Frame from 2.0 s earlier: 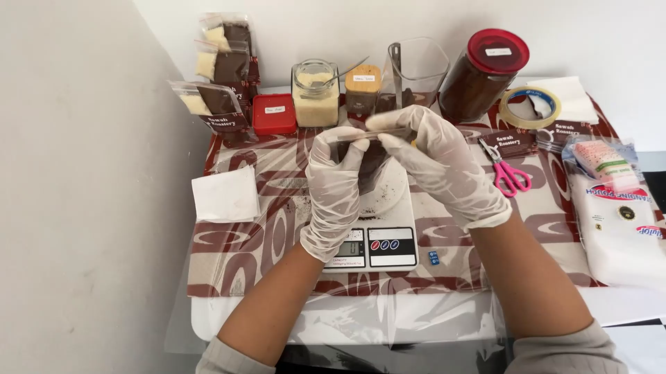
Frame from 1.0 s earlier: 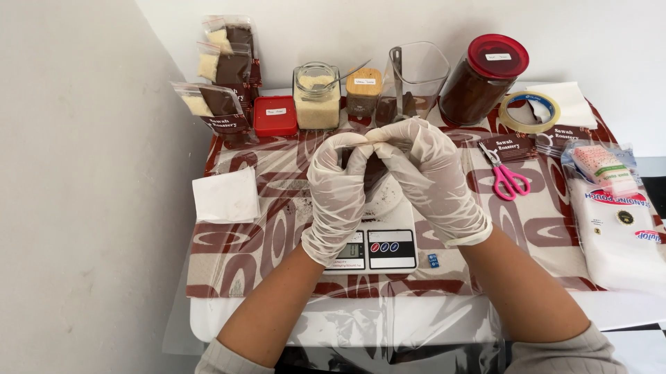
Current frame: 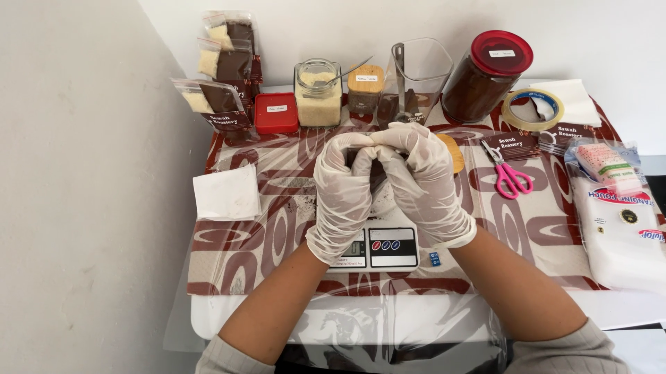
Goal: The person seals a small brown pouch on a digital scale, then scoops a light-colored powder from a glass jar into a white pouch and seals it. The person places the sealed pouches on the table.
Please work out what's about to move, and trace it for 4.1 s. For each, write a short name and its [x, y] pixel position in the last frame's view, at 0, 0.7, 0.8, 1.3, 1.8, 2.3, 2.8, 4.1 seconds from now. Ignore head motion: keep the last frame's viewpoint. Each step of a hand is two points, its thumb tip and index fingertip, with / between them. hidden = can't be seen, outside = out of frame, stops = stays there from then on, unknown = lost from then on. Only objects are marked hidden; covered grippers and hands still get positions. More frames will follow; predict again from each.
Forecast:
left hand: [374, 144]/[368, 143] [367, 137]/[360, 130] [369, 139]/[359, 131] [368, 139]/[366, 134] stops
right hand: [376, 147]/[375, 137] [384, 129]/[374, 129] [386, 131]/[379, 130] [371, 145]/[372, 132] [379, 153]/[376, 156] [372, 147]/[376, 137] [373, 146]/[378, 140] [376, 144]/[379, 131]

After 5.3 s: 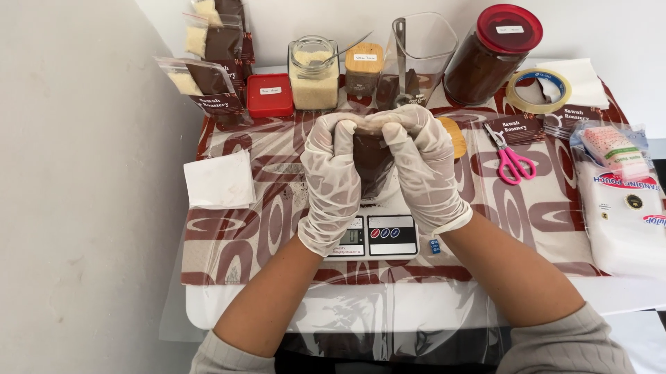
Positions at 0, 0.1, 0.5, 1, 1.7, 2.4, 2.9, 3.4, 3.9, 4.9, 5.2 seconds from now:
clear zip pouch of brown powder: [371, 156] [371, 155] [364, 140] [373, 138] [372, 140] [364, 137] [361, 132] [371, 142] [375, 144] [380, 157] [379, 161]
left hand: [346, 120]/[362, 124] [353, 118]/[366, 122] [322, 112]/[338, 104] [381, 129]/[351, 111] [386, 140]/[350, 116] [390, 137]/[332, 94] [385, 131]/[323, 91] [337, 129]/[341, 96] [364, 122]/[345, 97] [387, 127]/[362, 111] [386, 128]/[361, 112]
right hand: [382, 115]/[373, 111] [384, 115]/[376, 105] [395, 114]/[381, 84] [403, 109]/[380, 93] [398, 112]/[371, 100] [393, 126]/[370, 95] [398, 113]/[377, 100] [402, 118]/[378, 100] [394, 111]/[382, 108] [385, 117]/[381, 118] [383, 128]/[383, 123]

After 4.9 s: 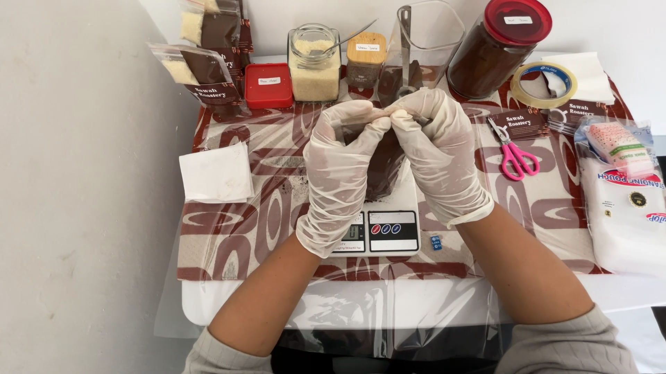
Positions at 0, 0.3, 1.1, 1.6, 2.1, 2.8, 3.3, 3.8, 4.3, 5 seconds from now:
clear zip pouch of brown powder: [384, 152] [383, 155] [381, 151] [380, 146] [388, 135] [388, 144] [386, 145] [383, 152] [391, 157] [374, 153]
left hand: [391, 120]/[366, 103] [390, 121]/[365, 104] [381, 116]/[371, 113] [367, 109]/[365, 107] [385, 124]/[384, 101] [394, 128]/[368, 96] [385, 124]/[366, 99] [387, 123]/[367, 97] [403, 123]/[393, 113] [387, 114]/[374, 107]
right hand: [391, 110]/[386, 110] [388, 121]/[388, 116] [379, 125]/[388, 108] [405, 100]/[394, 119] [429, 92]/[415, 93] [420, 117]/[387, 112] [416, 114]/[402, 113] [414, 119]/[396, 113] [416, 101]/[403, 113] [396, 106]/[385, 98]

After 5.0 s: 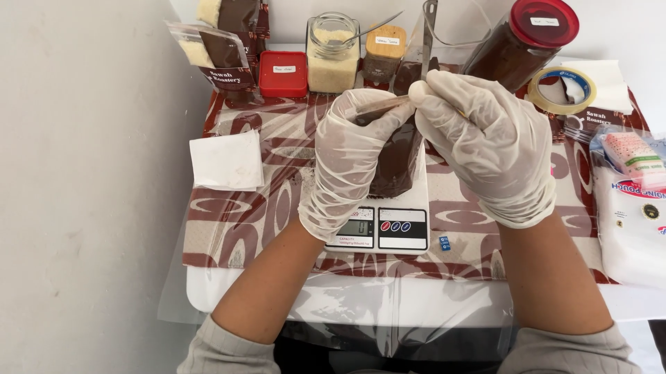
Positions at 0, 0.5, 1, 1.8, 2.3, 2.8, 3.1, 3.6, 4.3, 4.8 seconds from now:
clear zip pouch of brown powder: [395, 148] [398, 151] [398, 144] [408, 146] [410, 151] [410, 156] [408, 157] [403, 152] [406, 153] [406, 143]
left hand: [412, 109]/[399, 101] [415, 115]/[406, 107] [408, 109]/[396, 104] [415, 122]/[407, 113] [414, 127]/[406, 118] [419, 125]/[412, 118] [416, 124]/[409, 115] [408, 112]/[405, 114] [411, 118]/[410, 114] [401, 108]/[400, 101]
right hand: [423, 101]/[414, 91] [418, 100]/[422, 91] [435, 90]/[440, 58] [432, 109]/[416, 104] [439, 102]/[421, 111] [428, 111]/[423, 116] [430, 111]/[424, 111] [427, 109]/[427, 113] [421, 114]/[420, 120] [429, 100]/[426, 106]

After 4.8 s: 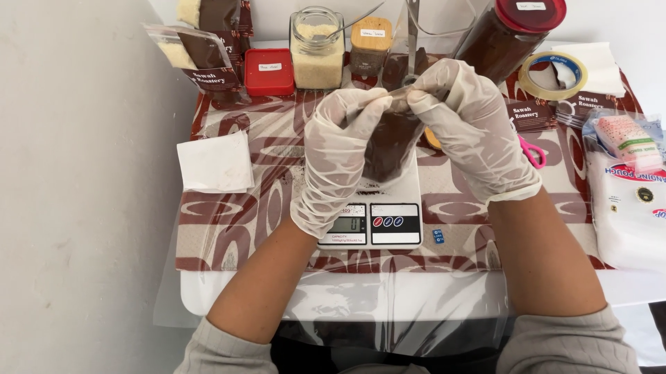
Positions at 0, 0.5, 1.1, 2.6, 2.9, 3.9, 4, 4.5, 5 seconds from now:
clear zip pouch of brown powder: [391, 137] [391, 147] [394, 138] [406, 134] [382, 113] [380, 122] [382, 122] [379, 123] [378, 128]
left hand: [385, 102]/[384, 95] [388, 106]/[389, 103] [377, 102]/[384, 90] [419, 144]/[404, 94] [351, 99]/[359, 82] [379, 103]/[350, 69] [379, 108]/[354, 76] [382, 106]/[365, 81] [381, 101]/[358, 74]
right hand: [411, 92]/[409, 98] [399, 105]/[408, 115] [412, 100]/[429, 112] [531, 132]/[423, 119] [522, 60]/[488, 38] [406, 97]/[391, 82] [406, 98]/[390, 86] [420, 89]/[409, 79] [407, 85]/[399, 69]

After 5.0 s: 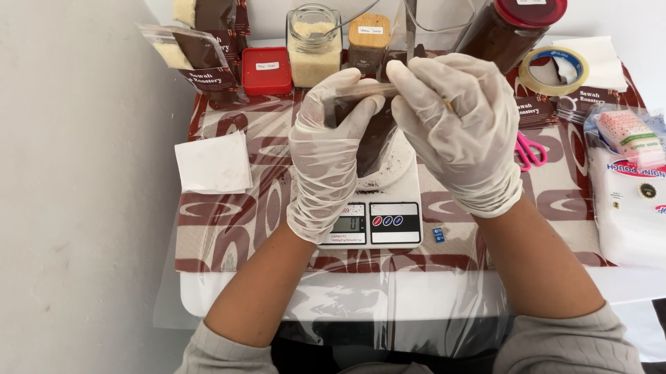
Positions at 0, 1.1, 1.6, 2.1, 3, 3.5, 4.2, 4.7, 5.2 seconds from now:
clear zip pouch of brown powder: [375, 128] [374, 135] [373, 135] [372, 134] [376, 132] [379, 136] stops
left hand: [378, 100]/[354, 73] [378, 100]/[359, 76] [374, 99]/[357, 72] [372, 99]/[355, 73] [378, 102]/[368, 89] [379, 100]/[368, 96] [383, 102]/[370, 98] [382, 102]/[367, 97] [384, 99]/[363, 89]
right hand: [403, 84]/[395, 67] [393, 93]/[392, 77] [386, 90]/[389, 70] [395, 82]/[388, 70] [392, 93]/[396, 69] [393, 95]/[393, 94] [397, 97]/[397, 100] [395, 98]/[393, 99] [406, 100]/[389, 88]

